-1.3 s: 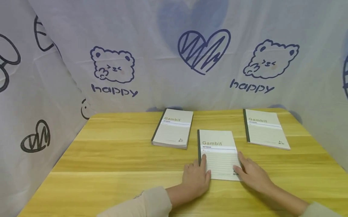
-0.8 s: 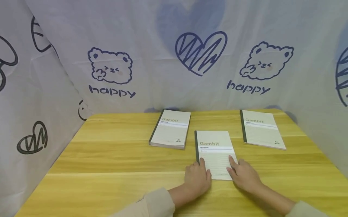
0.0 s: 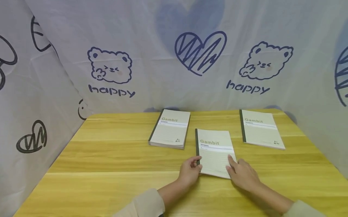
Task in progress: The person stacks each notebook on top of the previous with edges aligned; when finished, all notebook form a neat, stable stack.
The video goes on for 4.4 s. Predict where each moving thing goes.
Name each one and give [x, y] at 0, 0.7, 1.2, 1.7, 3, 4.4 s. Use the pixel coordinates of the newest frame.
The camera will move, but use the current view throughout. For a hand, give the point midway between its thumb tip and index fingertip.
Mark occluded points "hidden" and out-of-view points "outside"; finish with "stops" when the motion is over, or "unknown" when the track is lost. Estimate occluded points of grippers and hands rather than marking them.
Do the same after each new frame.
white Gambit notebook: [216, 153] [211, 141] [198, 130] [180, 124] [173, 125] [173, 128]
left hand: [200, 159] [192, 146] [176, 136] [160, 130] [155, 129] [158, 126]
right hand: [224, 158] [223, 150] [209, 140] [190, 133] [180, 133] [185, 129]

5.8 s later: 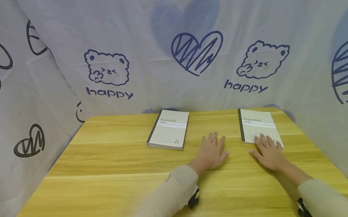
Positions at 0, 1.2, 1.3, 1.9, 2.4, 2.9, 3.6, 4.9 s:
white Gambit notebook: [259, 127] [257, 129] [256, 129] [250, 130] [243, 131] [233, 133] [224, 135] [214, 139]
left hand: [223, 141] [239, 147] [241, 147] [237, 145] [231, 147] [223, 151] unknown
right hand: [247, 141] [258, 147] [257, 147] [252, 150] [248, 149] [241, 151] [234, 154] [225, 151]

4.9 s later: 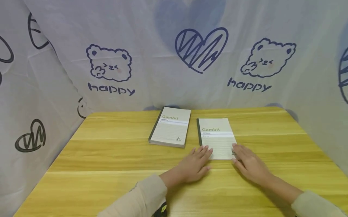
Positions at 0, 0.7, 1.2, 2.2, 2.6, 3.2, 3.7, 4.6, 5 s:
white Gambit notebook: [216, 138] [217, 138] [216, 139] [205, 127] [193, 122] [178, 120] [173, 121] [172, 125] [172, 125]
left hand: [208, 154] [207, 146] [203, 147] [185, 129] [173, 126] [158, 126] [153, 127] stops
right hand: [228, 150] [228, 147] [227, 148] [216, 141] [204, 136] [189, 132] [183, 133] [180, 136] [182, 133]

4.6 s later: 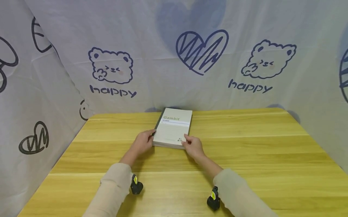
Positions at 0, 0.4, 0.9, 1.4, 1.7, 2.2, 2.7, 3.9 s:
white Gambit notebook: [173, 126] [173, 126] [174, 126] [174, 127] [175, 127] [180, 130] [185, 132] [196, 140]
stack of white Gambit notebooks: [173, 131] [174, 131] [175, 131] [174, 133] [174, 134] [179, 138] [183, 139] [195, 145]
left hand: [154, 132] [154, 130] [155, 131] [156, 132] [157, 133] [162, 138] [168, 142] [179, 150]
right hand: [182, 137] [183, 134] [183, 135] [184, 135] [185, 135] [191, 137] [198, 140] [211, 148]

